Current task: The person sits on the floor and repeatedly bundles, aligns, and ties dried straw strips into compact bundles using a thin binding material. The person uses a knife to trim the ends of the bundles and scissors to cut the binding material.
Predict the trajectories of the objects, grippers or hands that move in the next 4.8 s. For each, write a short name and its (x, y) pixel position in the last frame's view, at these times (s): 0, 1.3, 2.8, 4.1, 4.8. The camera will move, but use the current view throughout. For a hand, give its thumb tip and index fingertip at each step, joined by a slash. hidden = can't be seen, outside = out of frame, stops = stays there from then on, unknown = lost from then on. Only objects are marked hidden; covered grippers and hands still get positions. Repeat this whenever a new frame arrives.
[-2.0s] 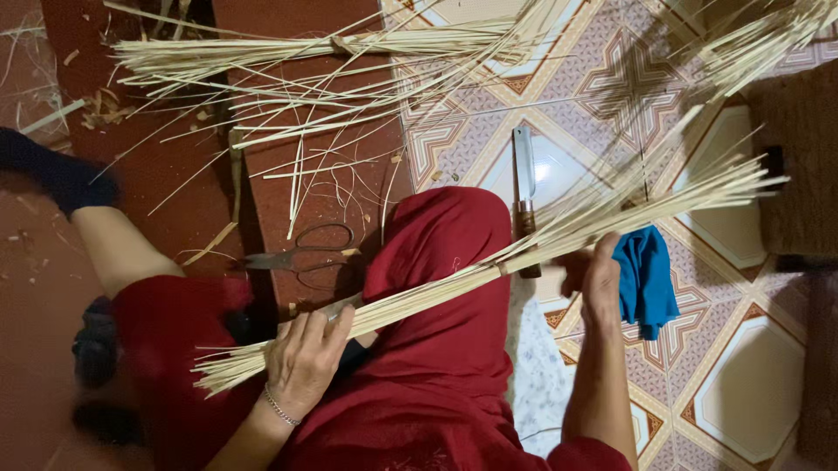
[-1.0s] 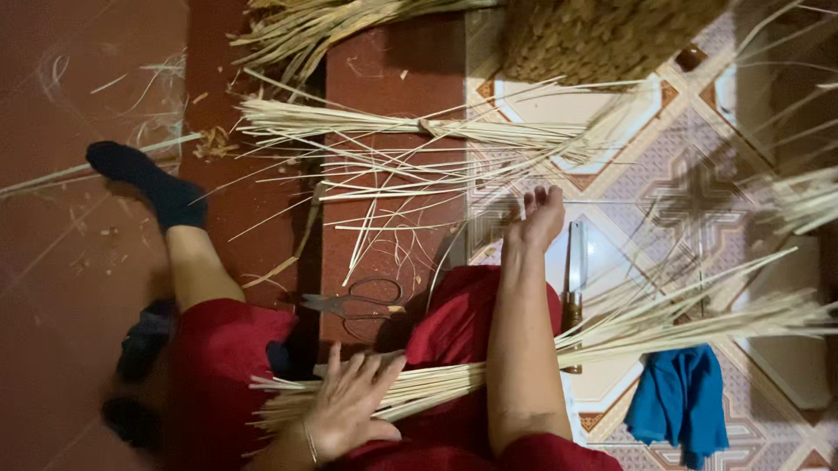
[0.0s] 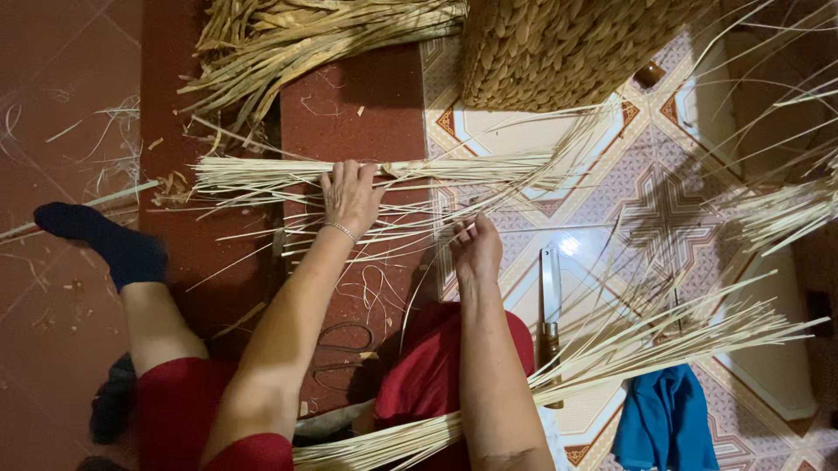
bunch of loose straw strips: (439, 216) (421, 208) (386, 184) (356, 197) (406, 202)
left hand: (386, 192)/(375, 169) (430, 218)/(434, 211) (379, 243)/(382, 234) (229, 285)/(241, 275) (310, 285)/(311, 276)
right hand: (482, 213)/(473, 214) (518, 217)/(495, 207) (398, 227)/(391, 220) (388, 243)/(369, 193) (408, 217)/(401, 219)

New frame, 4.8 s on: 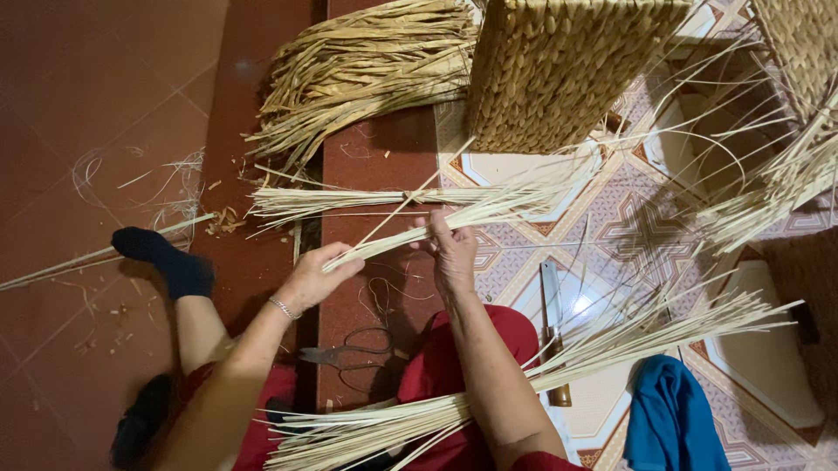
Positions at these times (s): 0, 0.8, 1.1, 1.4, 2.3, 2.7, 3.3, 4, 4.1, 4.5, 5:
bunch of loose straw strips: (426, 230) (430, 222) (438, 216) (439, 212) (449, 214) (464, 208) (455, 209) (439, 193) (435, 190) (436, 184) (376, 205)
thin straw strip: (426, 183) (398, 195) (392, 181) (383, 186) (219, 89) (370, 191) (345, 221) hidden hidden hidden hidden
left hand: (363, 267)/(361, 265) (365, 234)/(366, 236) (371, 222)/(374, 223) (373, 212)/(373, 214) (256, 86)/(257, 94) (418, 183)/(418, 181) (315, 255)/(307, 244) (89, 260)/(98, 254) (45, 262)/(57, 253) (79, 320)/(49, 294) (99, 363)/(104, 354)
right hand: (436, 213)/(431, 217) (446, 204)/(436, 210) (453, 200)/(443, 206) (457, 199)/(447, 199) (461, 198)/(450, 204) (477, 191)/(470, 198) (481, 188)/(472, 193) (479, 175)/(470, 178) (476, 175)/(468, 178) (485, 170)/(473, 171) (465, 172)/(457, 170)

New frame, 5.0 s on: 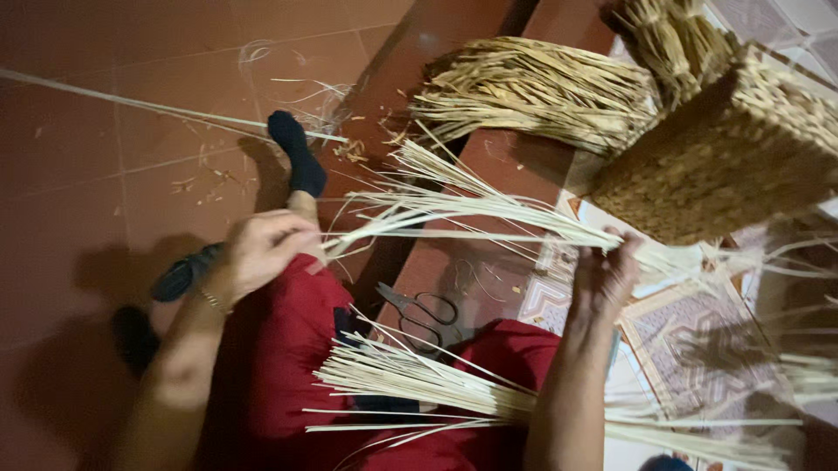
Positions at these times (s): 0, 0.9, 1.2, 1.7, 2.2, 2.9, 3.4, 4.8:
bunch of loose straw strips: (576, 233) (549, 212) (554, 212) (548, 237) (562, 227) (558, 196) (524, 219) (506, 253)
thin straw strip: hidden hidden hidden (339, 259) (233, 200) (376, 274) hidden hidden
left hand: (311, 236)/(313, 230) (282, 237)/(287, 235) (296, 279)/(301, 275) (321, 247)/(317, 253) (230, 210)/(233, 206) (372, 277)/(385, 258) (391, 234)/(405, 225) (589, 239)/(584, 235)
right hand: (637, 243)/(627, 237) (616, 213)/(604, 210) (625, 217)/(615, 214) (611, 244)/(603, 239) (623, 233)/(611, 229) (611, 199)/(602, 195) (562, 220)/(553, 215) (458, 246)/(463, 242)

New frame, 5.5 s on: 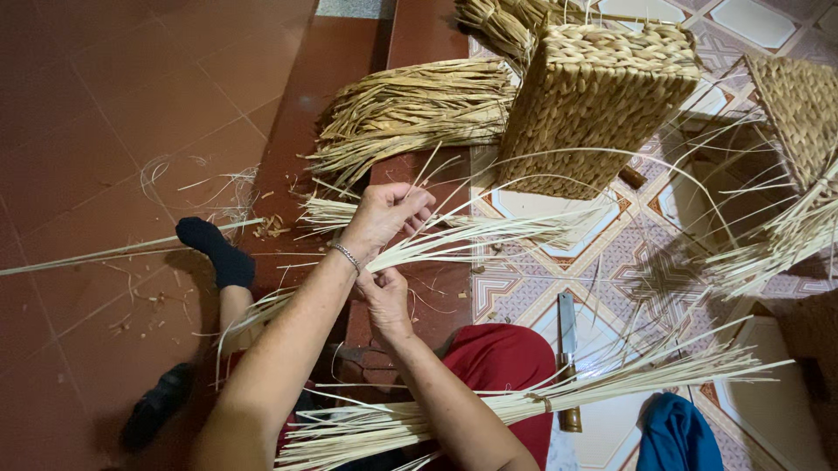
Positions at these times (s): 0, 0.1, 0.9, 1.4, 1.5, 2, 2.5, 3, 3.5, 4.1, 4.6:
bunch of loose straw strips: (399, 254) (398, 254) (395, 257) (403, 247) (419, 232) (517, 150) (539, 148) (526, 131) (444, 182) (399, 180) (241, 175)
thin straw strip: (416, 186) (409, 184) (381, 177) (284, 117) (226, 102) (290, 244) (262, 262) (366, 243) stops
left hand: (424, 194)/(431, 202) (418, 193)/(425, 201) (391, 178)/(395, 199) (294, 135)/(307, 146) (232, 118)/(241, 142) (312, 253)/(306, 255) (318, 293)/(322, 282) (471, 285)/(491, 259) (366, 221)/(359, 194) (249, 284)/(276, 285) (86, 435)/(107, 446)
right hand: (359, 270)/(360, 268) (360, 271)/(359, 268) (370, 257)/(358, 255) (398, 235)/(389, 239) (420, 222)/(410, 225) (551, 147)/(536, 149) (582, 153)/(570, 151) (575, 136)/(562, 142) (475, 164)/(466, 169) (447, 136)/(441, 144) (234, 116)/(232, 131)

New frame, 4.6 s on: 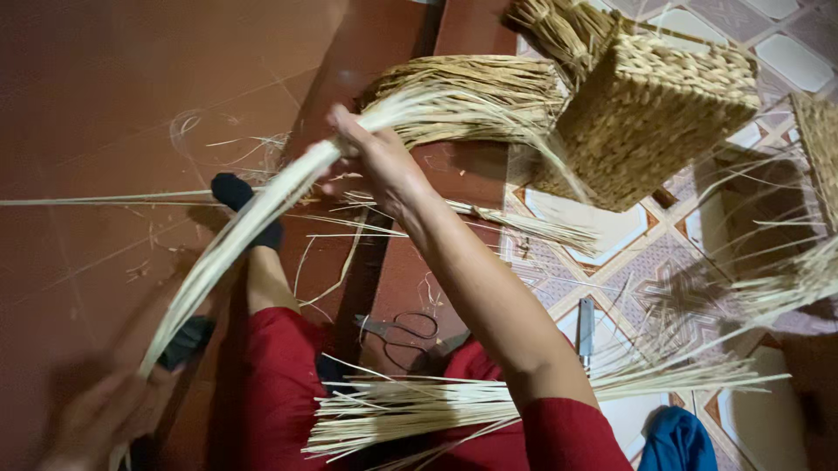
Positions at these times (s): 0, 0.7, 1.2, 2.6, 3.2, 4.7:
bunch of loose straw strips: (314, 160) (158, 163) (239, 169) (265, 195) (259, 194) (242, 188)
left hand: (137, 376)/(150, 388) (178, 199)/(199, 184) (253, 183)/(263, 174) (317, 237)/(338, 243) (308, 244)/(335, 254) (297, 241)/(314, 244)
right hand: (339, 112)/(326, 122) (297, 203)/(286, 214) (383, 338)/(372, 321) (424, 253)/(387, 243) (426, 249)/(384, 246) (360, 297)/(363, 303)

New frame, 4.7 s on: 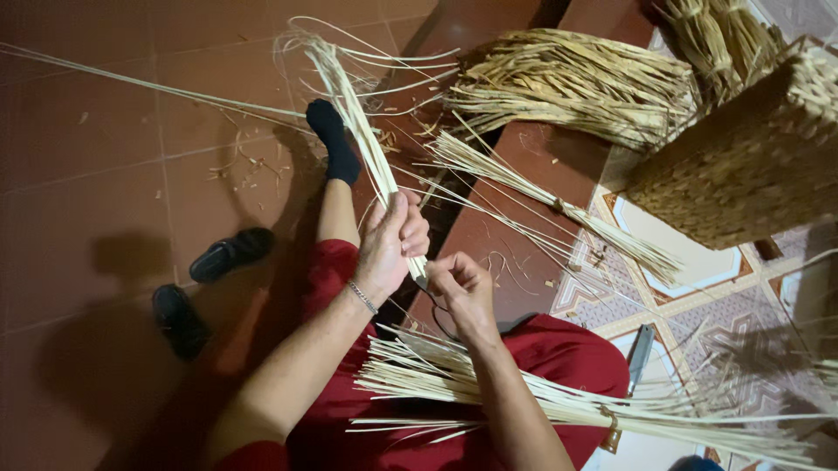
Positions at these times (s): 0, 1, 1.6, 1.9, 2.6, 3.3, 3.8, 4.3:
bunch of loose straw strips: (356, 124) (329, 166) (327, 237) (335, 240) (322, 225) (312, 222) (302, 281) (429, 263)
left hand: (397, 194)/(411, 201) (427, 233)/(412, 224) (426, 270)/(433, 263) (438, 272)/(446, 258) (441, 274)/(440, 266) (305, 215)/(331, 212) (287, 179)/(300, 180) (549, 278)/(543, 259)
right hand: (434, 267)/(435, 273) (459, 259)/(463, 266) (640, 232)/(575, 180) (558, 249)/(499, 197) (453, 280)/(454, 267) (427, 331)/(425, 320) (428, 386)/(432, 362) (467, 384)/(500, 321)

